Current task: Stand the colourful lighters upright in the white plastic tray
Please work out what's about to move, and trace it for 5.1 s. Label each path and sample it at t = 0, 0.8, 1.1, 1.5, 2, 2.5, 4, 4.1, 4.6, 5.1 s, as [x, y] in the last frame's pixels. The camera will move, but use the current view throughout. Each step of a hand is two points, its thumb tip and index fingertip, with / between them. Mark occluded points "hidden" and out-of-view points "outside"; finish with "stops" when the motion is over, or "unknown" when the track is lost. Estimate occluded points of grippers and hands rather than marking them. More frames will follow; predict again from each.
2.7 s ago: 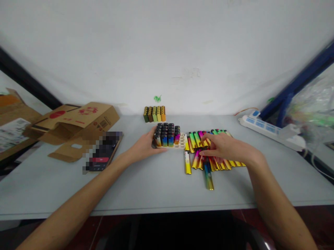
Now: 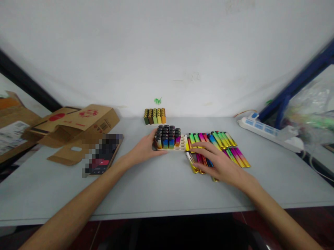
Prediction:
bunch of pink and gold lighters: [178, 138] [189, 126] [207, 127] [203, 137] hidden hidden hidden hidden hidden hidden
bunch of blue and purple lighters: [172, 138] [172, 138] [172, 138] [172, 138] [172, 138] [172, 138] [171, 137] [172, 137] [175, 132] [187, 132]
right hand: [196, 164]/[189, 151] [185, 130]/[185, 126] [202, 132]/[205, 133] [201, 138]/[203, 137] [195, 136]/[196, 127] [178, 137]/[176, 135] [168, 149]/[171, 125] [168, 148]/[170, 126] [171, 143]/[173, 126] [179, 135]/[181, 126]

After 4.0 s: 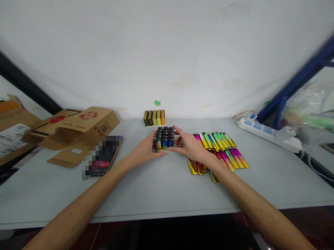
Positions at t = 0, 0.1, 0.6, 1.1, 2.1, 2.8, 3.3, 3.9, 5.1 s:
bunch of blue and purple lighters: [171, 138] [172, 138] [175, 134] [187, 133] [219, 138] [220, 143] [220, 147] hidden hidden
bunch of red and gold lighters: hidden hidden hidden [171, 139] [171, 139] [171, 139] [171, 139] [172, 139] [192, 132]
right hand: [168, 150]/[171, 126] [168, 149]/[169, 128] [171, 145]/[173, 127] [179, 137]/[181, 128] [211, 133]/[209, 130] [209, 134]/[207, 135] [206, 130]/[204, 130] [170, 145]/[170, 132] [190, 134]/[191, 128]

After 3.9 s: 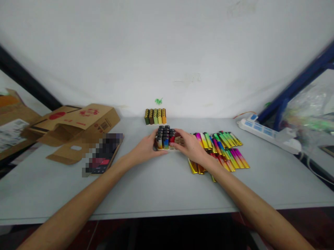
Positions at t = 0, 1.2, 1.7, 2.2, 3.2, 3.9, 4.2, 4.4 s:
blue and gold lighter: [213, 178] [213, 178] [213, 178] [213, 178] [213, 178] [213, 178] [205, 205] [205, 202]
bunch of red and gold lighters: [172, 138] [193, 131] [213, 144] [209, 146] hidden hidden hidden hidden
silver and gold lighter: hidden [172, 138] [172, 138] [172, 138] [173, 139] [217, 141] [224, 161] [226, 161]
left hand: [168, 151]/[163, 129] [168, 151]/[161, 129] [168, 151]/[161, 129] [168, 151]/[161, 129] [168, 152]/[163, 129] [161, 140]/[148, 144] [201, 224]/[214, 213] [199, 212]/[211, 206]
right hand: [171, 144]/[171, 131] [191, 133]/[192, 127] [206, 146]/[206, 136] [204, 147]/[206, 141] [173, 139]/[170, 135] [216, 141]/[213, 132] [222, 158]/[224, 151] [226, 157]/[230, 152]

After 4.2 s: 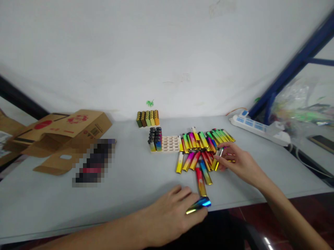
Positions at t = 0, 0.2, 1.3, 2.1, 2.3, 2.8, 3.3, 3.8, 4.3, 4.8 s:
blue and gold lighter: [199, 206] [199, 202] [193, 180] stops
blue and gold lighter: [159, 144] [159, 144] [159, 144] [159, 144] [159, 141] [159, 140] [162, 139] [168, 143] [183, 121] [226, 146]
left hand: [196, 224]/[208, 213] [194, 213]/[205, 206] [164, 144]/[160, 121] [164, 151]/[159, 130] [163, 155]/[158, 131] stops
right hand: [215, 156]/[216, 149] [218, 155]/[222, 150] [216, 155]/[219, 152] [152, 155]/[153, 125] [152, 149]/[151, 128] [153, 146]/[155, 129] [155, 144]/[155, 129] [157, 132]/[158, 130] [188, 107]/[187, 108] [219, 126]/[214, 127]

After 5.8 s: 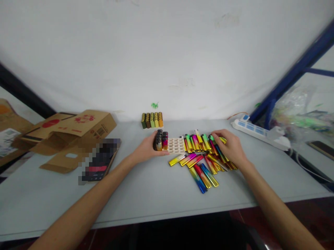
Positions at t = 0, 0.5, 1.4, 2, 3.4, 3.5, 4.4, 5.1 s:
bunch of pink and gold lighters: [165, 142] [165, 141] [186, 129] [201, 141] hidden hidden hidden hidden
magenta and gold lighter: hidden hidden [166, 140] [166, 140] [179, 131] [187, 128] [204, 144] [204, 145]
right hand: [213, 135]/[211, 136] [163, 146]/[161, 132] [183, 130]/[182, 123] [198, 144]/[195, 137] [179, 128]/[178, 123] [188, 125]/[187, 117] [206, 142]/[204, 140] [197, 138]/[198, 139]

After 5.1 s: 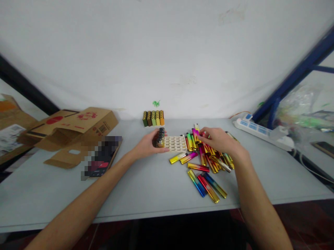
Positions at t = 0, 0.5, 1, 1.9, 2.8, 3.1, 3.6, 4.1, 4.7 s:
bunch of silver and gold lighters: [161, 138] [161, 137] [160, 135] [156, 134] [199, 139] [205, 142] [201, 143] hidden hidden
left hand: [169, 150]/[166, 133] [166, 150]/[165, 133] [166, 147]/[164, 129] [162, 140]/[160, 132] [207, 145]/[198, 144] [211, 144]/[207, 135] [206, 143]/[201, 140] [200, 141]/[197, 142] [169, 141]/[166, 128]
right hand: [198, 136]/[200, 138] [197, 136]/[198, 138] [193, 135]/[192, 136] [191, 138]/[189, 138] [216, 116]/[214, 118] [214, 117]/[212, 120] [206, 122]/[204, 124] [200, 126]/[199, 127] [179, 141]/[178, 141]

